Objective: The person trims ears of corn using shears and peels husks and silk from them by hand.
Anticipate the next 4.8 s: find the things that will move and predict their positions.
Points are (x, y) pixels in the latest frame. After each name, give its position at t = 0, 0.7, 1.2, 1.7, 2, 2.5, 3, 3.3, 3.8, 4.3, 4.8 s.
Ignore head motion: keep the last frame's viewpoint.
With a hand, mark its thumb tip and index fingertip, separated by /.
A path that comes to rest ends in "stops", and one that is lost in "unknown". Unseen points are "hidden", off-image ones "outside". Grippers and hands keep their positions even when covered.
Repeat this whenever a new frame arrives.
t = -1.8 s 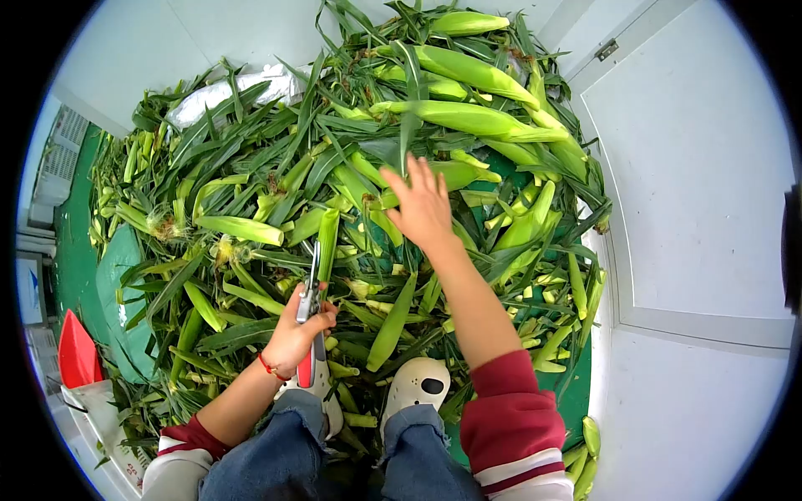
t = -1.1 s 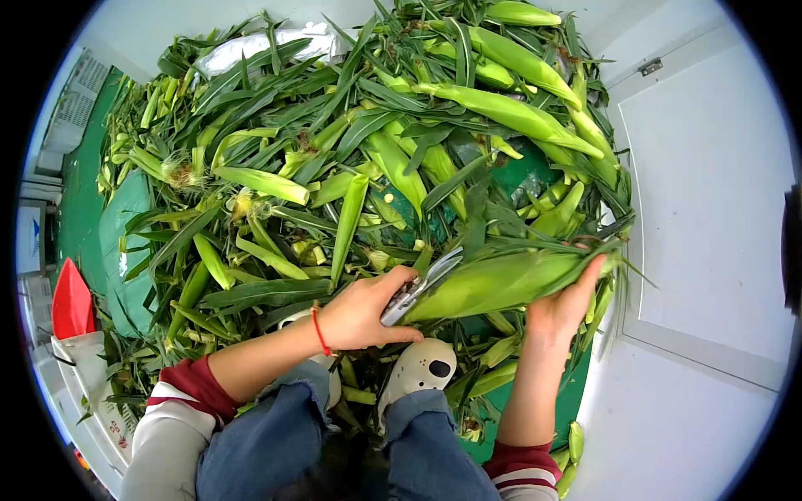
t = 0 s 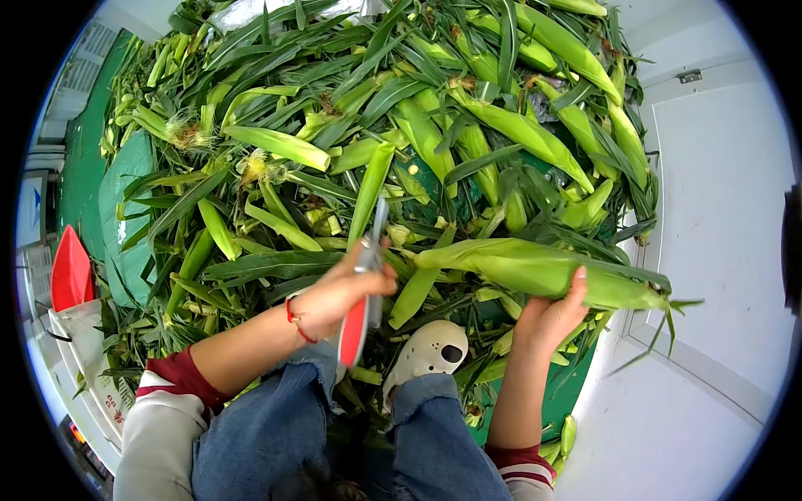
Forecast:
red-handled pruning shears: (363, 278) (342, 256) (403, 315) (404, 322) (413, 298) (381, 282) (396, 266) (358, 224) (424, 259) (399, 217) (400, 230)
green ear of corn: (539, 269) (508, 286) (499, 294) (488, 286) (468, 268) (456, 264) (461, 269) (521, 298) (459, 296) (445, 275) (452, 264)
peeled green corn husk: hidden (356, 140) (219, 143) stops
left hand: (391, 285)/(393, 249) (345, 216)/(351, 203) (410, 339)/(418, 279) (411, 345)/(425, 281) (413, 318)/(425, 252) (386, 315)/(407, 269) (380, 280)/(398, 241) (357, 245)/(368, 190) (426, 280)/(438, 232) (418, 250)/(432, 203) (428, 254)/(428, 207)
right hand: (585, 271)/(585, 260) (568, 275)/(544, 248) (551, 265)/(502, 248) (536, 260)/(491, 250) (458, 283)/(474, 254) (456, 296)/(482, 254) (453, 294)/(477, 260) (545, 283)/(527, 264) (495, 261)/(442, 272) (421, 304)/(458, 259) (439, 275)/(470, 260)

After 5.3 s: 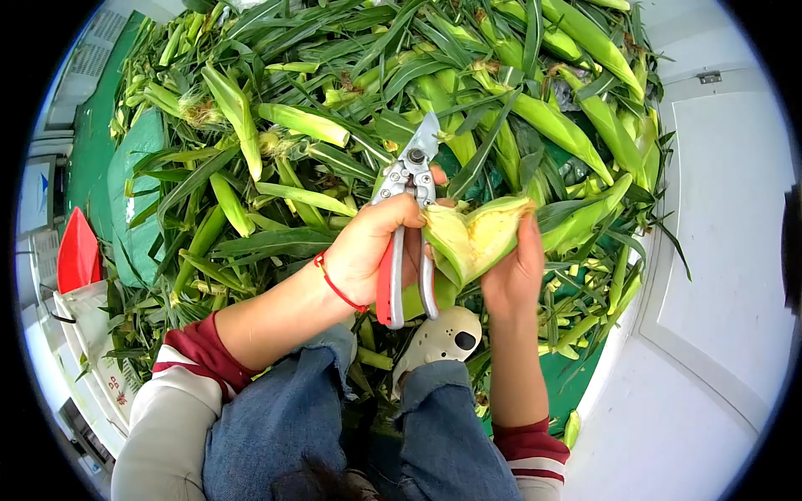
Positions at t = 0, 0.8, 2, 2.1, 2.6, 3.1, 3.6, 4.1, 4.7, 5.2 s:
red-handled pruning shears: (409, 207) (407, 217) (415, 292) (415, 289) (420, 286) (428, 285) (383, 247) (383, 221) (390, 208) (406, 256)
green ear of corn: (474, 240) (473, 239) (498, 253) (511, 256) (489, 259) (490, 256) (490, 287) (454, 279) (441, 290) (455, 273)
left hand: (416, 221)/(443, 175) (416, 244)/(442, 198) (385, 304)/(413, 266) (381, 305)/(407, 268) (391, 304)/(421, 258) (404, 298)/(419, 266) (403, 276)/(411, 230) (413, 256)/(409, 194) (421, 233)/(429, 195) (430, 310)/(422, 237)
right hand: (531, 215)/(512, 197) (507, 226)/(482, 206) (528, 255)/(515, 255) (535, 256)/(523, 260) (511, 259)/(504, 265) (513, 256)/(507, 253) (530, 283)/(500, 263) (486, 268)/(476, 255) (467, 268)/(461, 273) (491, 263)/(479, 244)

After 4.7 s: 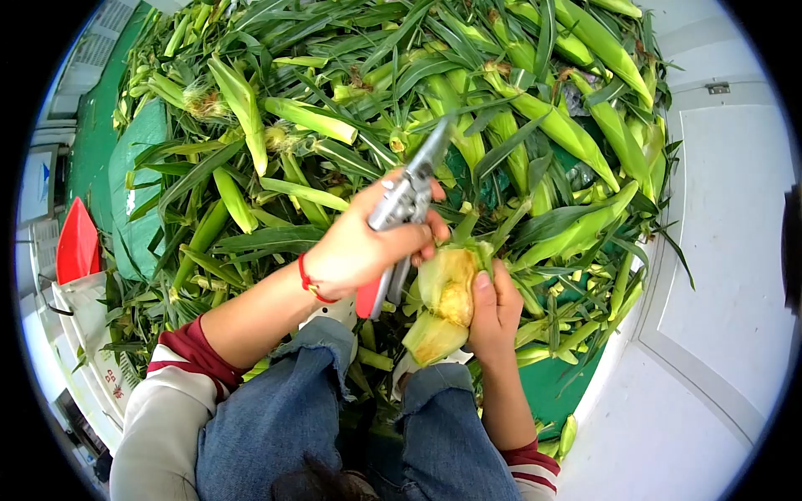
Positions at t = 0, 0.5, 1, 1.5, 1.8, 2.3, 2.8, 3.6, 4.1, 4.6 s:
red-handled pruning shears: (401, 210) (415, 259) (400, 234) (412, 279) (412, 285) (395, 213) (413, 266) (459, 318) (378, 221) (421, 326)
green ear of corn: (449, 294) (464, 277) (453, 288) (463, 296) (460, 297) (464, 303) (460, 273) (521, 305) (549, 291) (557, 286)
left hand: (432, 237)/(441, 198) (438, 315)/(432, 240) (429, 281)/(430, 216) (377, 305)/(435, 246) (381, 310)/(433, 251) (384, 241)/(396, 196) (434, 309)/(439, 260) (451, 355)/(470, 301) (397, 248)/(392, 208) (443, 331)/(461, 307)
right hand: (476, 273)/(469, 277) (500, 268)/(488, 248) (464, 280)/(464, 260) (456, 288)/(464, 264) (449, 286)/(459, 263) (453, 285)/(462, 267) (557, 248)/(520, 219) (551, 298)/(536, 275) (594, 295)/(568, 268) (592, 287)/(572, 261)

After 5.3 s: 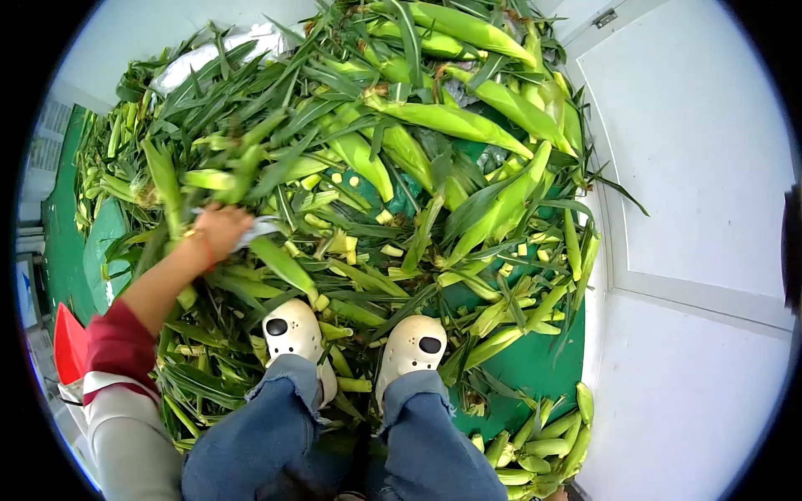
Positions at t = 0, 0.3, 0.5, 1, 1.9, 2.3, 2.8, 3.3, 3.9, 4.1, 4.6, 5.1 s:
red-handled pruning shears: (251, 228) (197, 207) (171, 187) (297, 232) (359, 287) (371, 297) (348, 293) (208, 363) (123, 464) (150, 422) (322, 298) (351, 298)
green ear of corn: (501, 207) (501, 207) (501, 207) (476, 229) (451, 257) (445, 261) (429, 281) (221, 306) hidden hidden hidden hidden
green ear of corn: hidden hidden hidden (525, 198) (525, 198) (525, 198) (525, 198) (525, 198) (525, 198) (525, 198) (522, 202) (400, 233)
peeled green corn husk: (163, 185) (158, 184) (154, 183) (145, 182) stops
left hand: (229, 241)/(246, 223) (188, 233)/(198, 201) (178, 199)/(184, 155) (310, 256)/(318, 213) (369, 320)/(362, 288) (376, 325)/(373, 283) (366, 321)/(360, 288) (235, 391)/(219, 324) (106, 473)/(104, 455) (119, 414)/(128, 382) (338, 308)/(346, 273) (383, 311)/(366, 264)
right hand: (549, 488)/(564, 478) (548, 379)/(553, 361) (508, 226)/(515, 221) (490, 231)/(472, 213) (487, 248)/(466, 234) (493, 239)/(462, 233) (508, 244)/(476, 239) (454, 240)/(423, 202) (519, 323)/(502, 341) (484, 356)/(463, 351) (487, 228)/(494, 235) (365, 349)/(374, 326)

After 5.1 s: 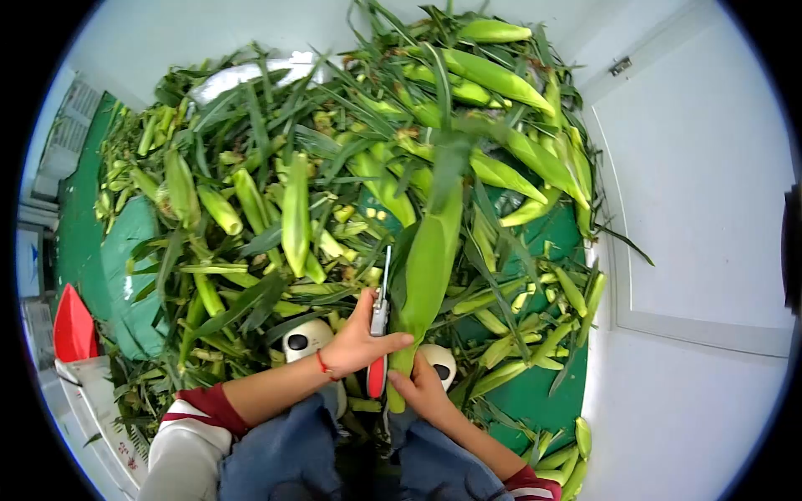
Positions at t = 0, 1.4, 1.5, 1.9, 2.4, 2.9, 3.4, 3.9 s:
red-handled pruning shears: (378, 323) (349, 315) (326, 296) (395, 325) (366, 301) (338, 292) (390, 305) (321, 273)
green ear of corn: (426, 269) (473, 303) (473, 301) (444, 293) (441, 290) (453, 301) (435, 322) (472, 303)
left hand: (407, 337)/(394, 294) (360, 291)/(364, 282) (320, 265)/(325, 263) (399, 345)/(405, 283) (364, 323)/(376, 261) (342, 309)/(344, 288) (401, 324)/(406, 270) (335, 263)/(338, 245)
right hand: (386, 370)/(394, 350) (508, 290)/(482, 275) (511, 292)/(485, 277) (462, 288)/(444, 276) (428, 315)/(452, 278) (445, 321)/(461, 283) (459, 294)/(420, 304) (499, 275)/(465, 265)

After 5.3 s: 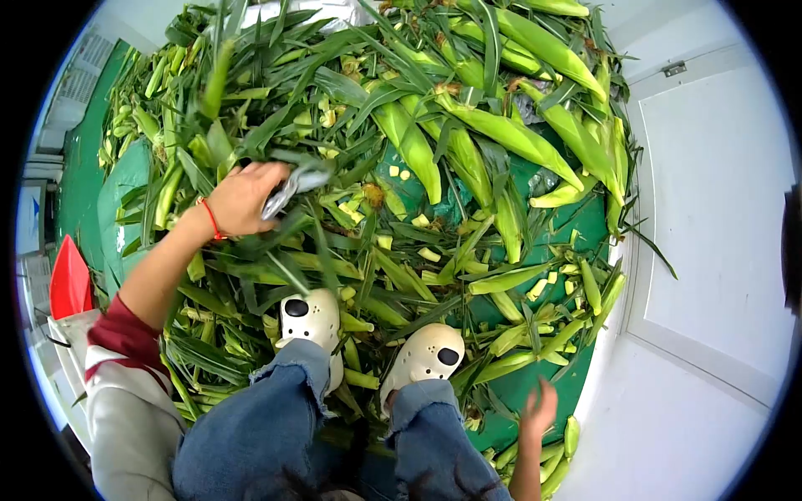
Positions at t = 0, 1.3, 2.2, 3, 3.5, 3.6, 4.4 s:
red-handled pruning shears: (286, 192) (390, 283) (376, 311) (418, 293) (392, 277) (398, 274) (373, 239)
green ear of corn: (407, 140) (445, 253) (545, 272) (480, 274) (452, 270) (455, 269) (423, 276)
left hand: (268, 219)/(286, 175) (419, 289)/(415, 248) (394, 299)/(413, 288) (419, 321)/(433, 249) (389, 299)/(415, 249) (384, 299)/(402, 256) (396, 248)/(399, 213)
right hand: (534, 394)/(541, 380) (444, 340)/(482, 301) (581, 270)/(586, 259) (498, 268)/(475, 260) (450, 298)/(475, 265) (456, 299)/(482, 266) (409, 297)/(441, 258)

